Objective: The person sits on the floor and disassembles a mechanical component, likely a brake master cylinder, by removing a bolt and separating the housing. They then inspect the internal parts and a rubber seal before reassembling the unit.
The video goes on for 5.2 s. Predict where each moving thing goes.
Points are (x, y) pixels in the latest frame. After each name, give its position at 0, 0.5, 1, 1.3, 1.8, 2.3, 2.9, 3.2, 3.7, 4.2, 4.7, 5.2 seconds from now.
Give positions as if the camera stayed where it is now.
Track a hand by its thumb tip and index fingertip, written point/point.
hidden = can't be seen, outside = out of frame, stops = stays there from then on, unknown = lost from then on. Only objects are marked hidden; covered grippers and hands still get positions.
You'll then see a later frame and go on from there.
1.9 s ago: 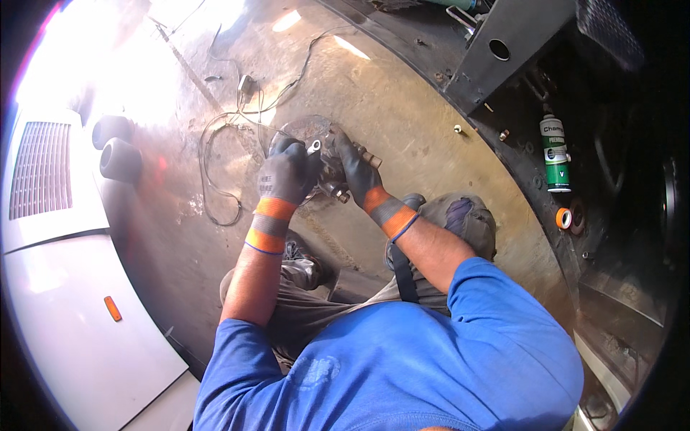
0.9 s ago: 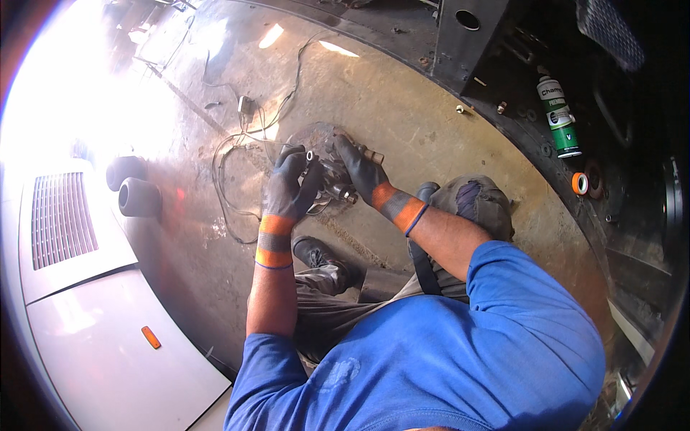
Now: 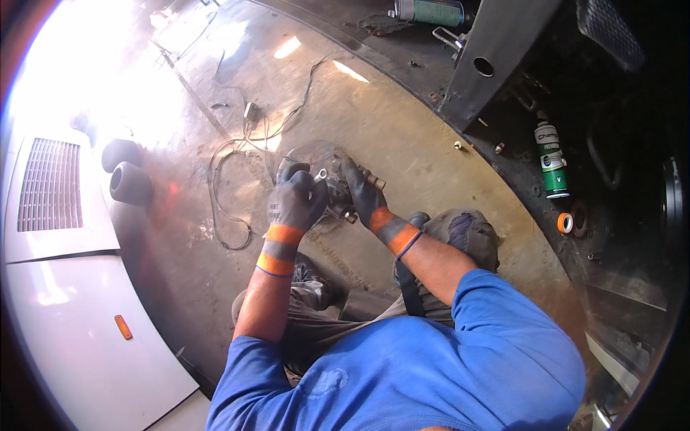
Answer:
metal valve assembly with brass fittings: (339, 195) (341, 188) (339, 188) (348, 154) (324, 164) (333, 183) (342, 183) (341, 183) (338, 189) stops
small combination wrench: (319, 178) (287, 156) (340, 51) (261, 168) (272, 184) (302, 192) (313, 192) (309, 196) (314, 200) (311, 199) (310, 203) (317, 205)
left hand: (321, 183)/(310, 186) (300, 158)/(301, 163) (352, 58)/(352, 65) (273, 165)/(278, 167) (282, 192)/(281, 180) (304, 201)/(296, 182) (311, 197)/(306, 187) (312, 199)/(303, 188) (310, 205)/(304, 193) (310, 207)/(305, 194) stops
right hand: (345, 176)/(339, 160) (360, 148)/(337, 156) (358, 153)/(339, 159) (381, 129)/(346, 131) (352, 134)/(313, 138) (349, 152)/(327, 152) (363, 149)/(341, 146) (361, 148)/(341, 147) (358, 152)/(335, 153) stops

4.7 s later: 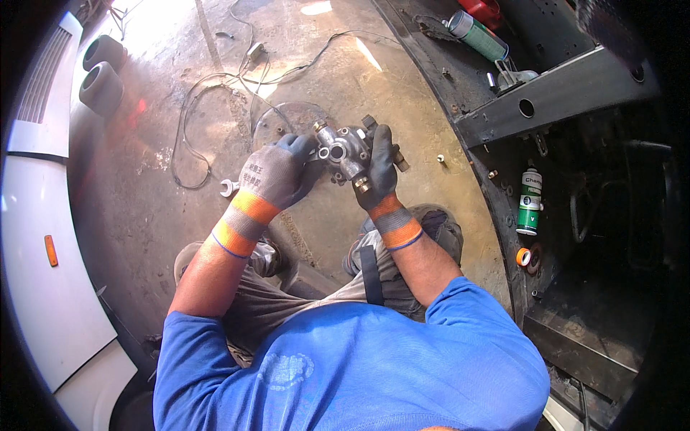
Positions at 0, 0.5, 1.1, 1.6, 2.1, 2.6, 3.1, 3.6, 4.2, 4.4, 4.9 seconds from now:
small combination wrench: (313, 157) (319, 162) (316, 162) (317, 162) (312, 161) (317, 164) (315, 160) (312, 160) (317, 155) (314, 112) (423, 54)
left hand: (313, 164)/(314, 149) (314, 165)/(313, 152) (319, 163)/(316, 150) (314, 167)/(313, 151) (314, 167)/(309, 154) (317, 166)/(312, 154) (311, 164)/(309, 154) (315, 164)/(314, 150) (318, 156)/(313, 146) (326, 115)/(322, 110) (437, 66)/(422, 67)
right hand: (384, 125)/(352, 116) (383, 126)/(353, 118) (385, 125)/(357, 118) (383, 124)/(350, 118) (383, 124)/(351, 119) (380, 128)/(351, 120) (379, 126)/(345, 120) (385, 124)/(352, 118) (390, 127)/(362, 120) (394, 130)/(368, 123) (357, 137)/(344, 135)

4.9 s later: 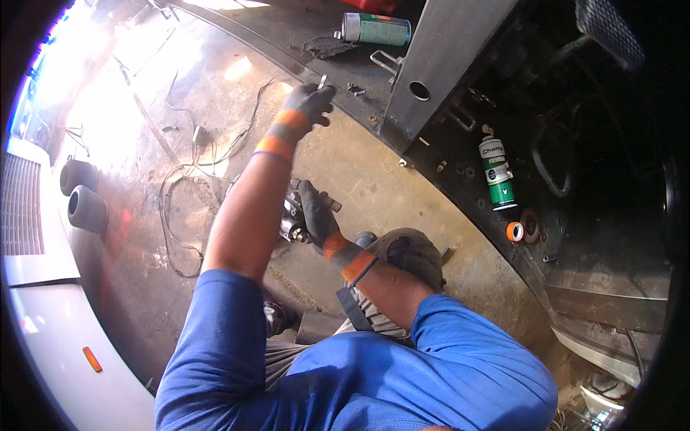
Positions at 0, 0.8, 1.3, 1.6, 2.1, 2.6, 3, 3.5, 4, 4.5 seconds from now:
metal valve assembly with brass fittings: (295, 215) (295, 234) (291, 237) (290, 232) (296, 233) (290, 245) (300, 265) (296, 240) (291, 262) (289, 238)
small combination wrench: (321, 84) (271, 237) (279, 232) (274, 229) (283, 232) (259, 249) hidden hidden hidden hidden
left hand: (337, 89)/(329, 95) (270, 248)/(264, 234) (282, 245)/(270, 234) (278, 242)/(267, 235) (285, 241)/(275, 239) (265, 250)/(263, 249) (282, 269)/(277, 265) (278, 250)/(273, 246) (280, 263)/(280, 256) (277, 243)/(273, 243)
right hand: (300, 189)/(291, 191) (279, 219)/(273, 199) (275, 215)/(272, 211) (280, 218)/(273, 204) (288, 224)/(278, 206) (273, 212)/(268, 225) (271, 248)/(281, 258) (269, 221)/(274, 241) (267, 250)/(277, 248) (266, 221)/(266, 222)

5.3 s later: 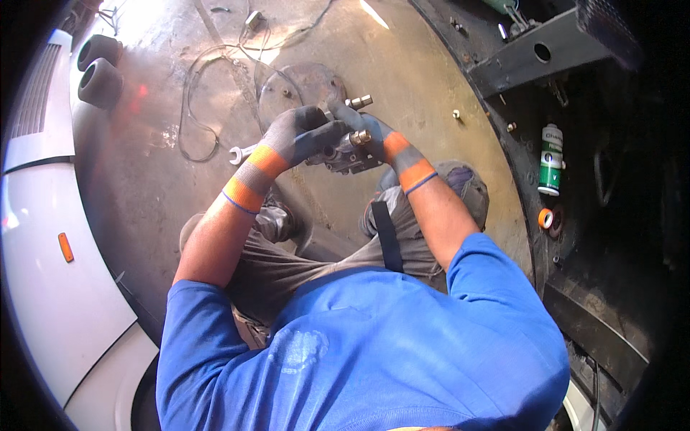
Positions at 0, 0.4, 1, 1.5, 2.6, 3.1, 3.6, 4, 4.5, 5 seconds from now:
metal valve assembly with brass fittings: (347, 145) (338, 116) (352, 108) (372, 94) (359, 97) (350, 111) (340, 139) (345, 119) (349, 125) (340, 144)
small combination wrench: (327, 119) (278, 76) (297, 81) (313, 87) (313, 107) (295, 85) hidden hidden hidden hidden
left hand: (342, 126)/(333, 132) (299, 74)/(307, 92) (310, 83)/(320, 103) (311, 78)/(316, 96) (320, 106)/(322, 83) (298, 92)/(302, 95) (329, 144)/(323, 135) (333, 116)/(326, 119) (338, 124)/(326, 125) (330, 152)/(316, 136)
right hand: (337, 105)/(331, 136) (358, 69)/(321, 82) (351, 104)/(334, 103) (410, 63)/(356, 68) (395, 71)/(348, 73) (353, 109)/(342, 90) (335, 166)/(323, 118) (339, 137)/(333, 98) (342, 151)/(330, 110) (339, 177)/(323, 140)

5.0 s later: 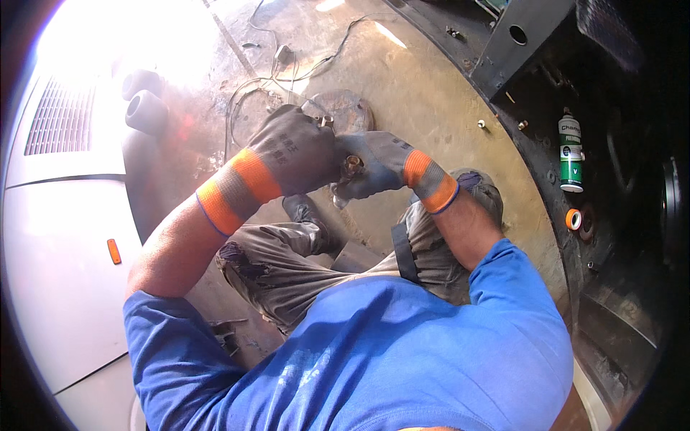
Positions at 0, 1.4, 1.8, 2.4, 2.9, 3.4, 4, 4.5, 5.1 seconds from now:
metal valve assembly with brass fittings: (345, 162) (336, 158) (343, 148) (341, 146) (339, 148) (342, 143) (340, 146) (345, 141) (345, 141)
left hand: (334, 168)/(321, 156) (328, 173)/(323, 159) (328, 158)/(325, 164) (328, 159)/(322, 161) (330, 157)/(327, 170) (334, 156)/(330, 157) (329, 155)/(328, 162) stops
right hand: (345, 190)/(332, 160) (343, 190)/(324, 156) (345, 178)/(329, 146) (347, 181)/(329, 143) (345, 181)/(329, 147) (347, 177)/(328, 139) (345, 179)/(329, 142) (345, 175)/(328, 133) (348, 178)/(333, 140)

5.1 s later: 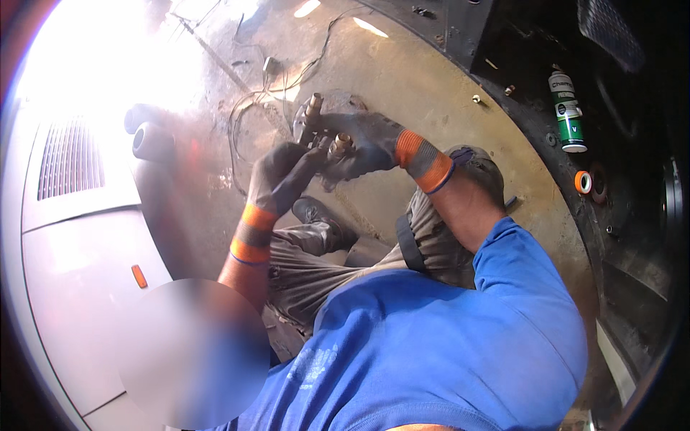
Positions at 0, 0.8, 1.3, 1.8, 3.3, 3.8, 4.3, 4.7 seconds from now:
left hand: (317, 157)/(313, 165) (321, 162)/(313, 153) (323, 164)/(309, 151) (324, 160)/(312, 147) (317, 147)/(319, 151) (317, 151)/(317, 158) (321, 152)/(315, 150) (321, 163)/(312, 148)
right hand: (335, 176)/(316, 142) (335, 178)/(314, 143) (337, 181)/(313, 146) (337, 178)/(313, 140) (333, 162)/(319, 132) (337, 171)/(320, 139) (333, 173)/(312, 134) (339, 174)/(317, 142)

